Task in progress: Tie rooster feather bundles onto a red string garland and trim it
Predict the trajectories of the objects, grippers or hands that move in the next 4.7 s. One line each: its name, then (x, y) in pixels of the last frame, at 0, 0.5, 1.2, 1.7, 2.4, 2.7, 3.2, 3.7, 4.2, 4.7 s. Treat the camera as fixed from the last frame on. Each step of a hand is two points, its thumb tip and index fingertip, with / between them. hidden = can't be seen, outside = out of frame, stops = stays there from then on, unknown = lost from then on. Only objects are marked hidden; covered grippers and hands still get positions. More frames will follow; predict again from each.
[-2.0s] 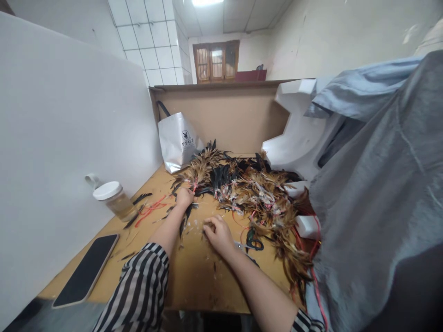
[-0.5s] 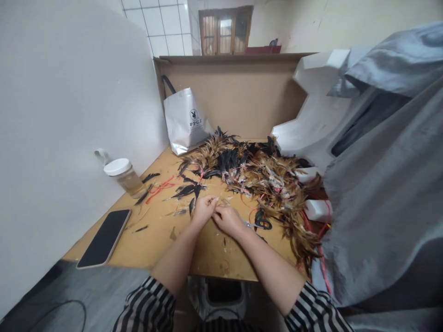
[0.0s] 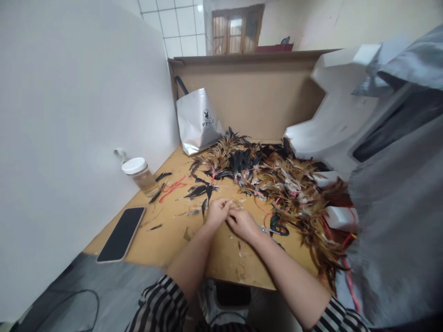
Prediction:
brown feather bundle: (324, 251) (324, 251) (324, 251) (324, 251) (318, 236) (306, 210) (310, 198) (317, 198) stops
right hand: (228, 216)/(224, 219) (226, 219)/(224, 218) (241, 202)/(238, 199) (332, 209)/(328, 198) (321, 249)/(314, 230) (325, 213)/(317, 209) (321, 197)/(325, 183) (348, 240)/(339, 232) (338, 239)/(326, 231) (267, 240)/(266, 235)

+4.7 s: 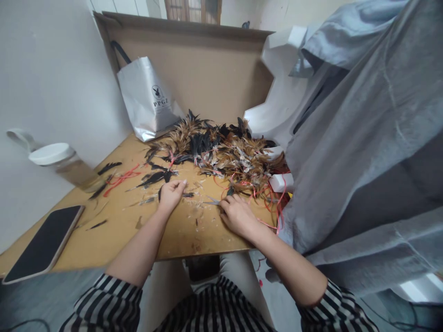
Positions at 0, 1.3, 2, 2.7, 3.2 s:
black-handled scissors: (222, 202) (229, 195) stops
thin wooden stick: hidden hidden (268, 150) (177, 177) (143, 165)
thin wooden stick: hidden hidden (266, 150) (172, 179) (137, 168)
left hand: (186, 182)/(186, 189) (187, 180)/(188, 188) (192, 182)/(191, 189) (179, 176)/(182, 179) (147, 166)/(151, 166)
right hand: (223, 212)/(222, 208) (246, 185)/(248, 177) (268, 186)/(271, 172) (190, 190)/(190, 192) (196, 191)/(194, 192)

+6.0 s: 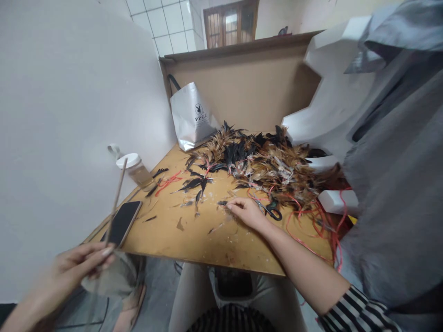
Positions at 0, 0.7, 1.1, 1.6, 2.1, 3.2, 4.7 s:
thin wooden stick: (110, 231) (213, 186) (210, 186) (215, 183) (218, 184) (214, 214) (209, 240)
left hand: (109, 248)/(113, 248) (212, 179)/(214, 176) (201, 177)/(202, 172) (207, 179)/(209, 173) (204, 178)/(205, 172) (225, 198)/(231, 190) (218, 186)/(221, 184)
right hand: (227, 206)/(227, 211) (227, 209)/(224, 211) (238, 208)/(240, 211) (256, 199)/(256, 201) (255, 198)/(257, 201) (268, 180)/(272, 172) (243, 176)/(242, 175)

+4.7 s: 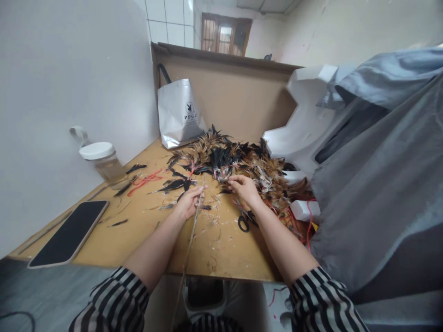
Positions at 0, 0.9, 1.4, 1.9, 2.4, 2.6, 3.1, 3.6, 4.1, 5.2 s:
thin wooden stick: (190, 247) (194, 238) (201, 242) (203, 245) (205, 243) (208, 243) (203, 243) (202, 241) (193, 238) (195, 241)
left hand: (204, 189)/(207, 188) (201, 187)/(204, 185) (209, 190)/(210, 188) (213, 193)/(211, 188) (218, 197)/(214, 185) (219, 198)/(213, 186) (219, 199)/(214, 189) (215, 193)/(215, 193) (212, 193)/(212, 194) (213, 194)/(211, 195)
right hand: (229, 182)/(228, 180) (216, 171)/(220, 174) (215, 185)/(218, 190) (211, 189)/(213, 191) (214, 186)/(216, 189) (214, 185)/(216, 189) (217, 183)/(219, 185) (214, 185)/(219, 188) (210, 188)/(214, 191) (212, 192)/(215, 192)

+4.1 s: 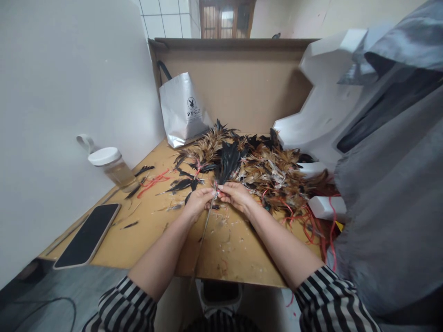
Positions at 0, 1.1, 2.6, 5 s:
thin wooden stick: (201, 240) (203, 243) (207, 230) hidden

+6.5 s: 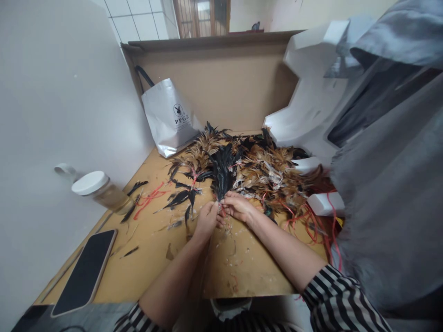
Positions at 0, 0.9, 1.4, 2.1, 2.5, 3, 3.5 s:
thin wooden stick: (206, 255) (207, 261) (198, 265) (195, 265) (194, 264) (196, 264) (198, 265)

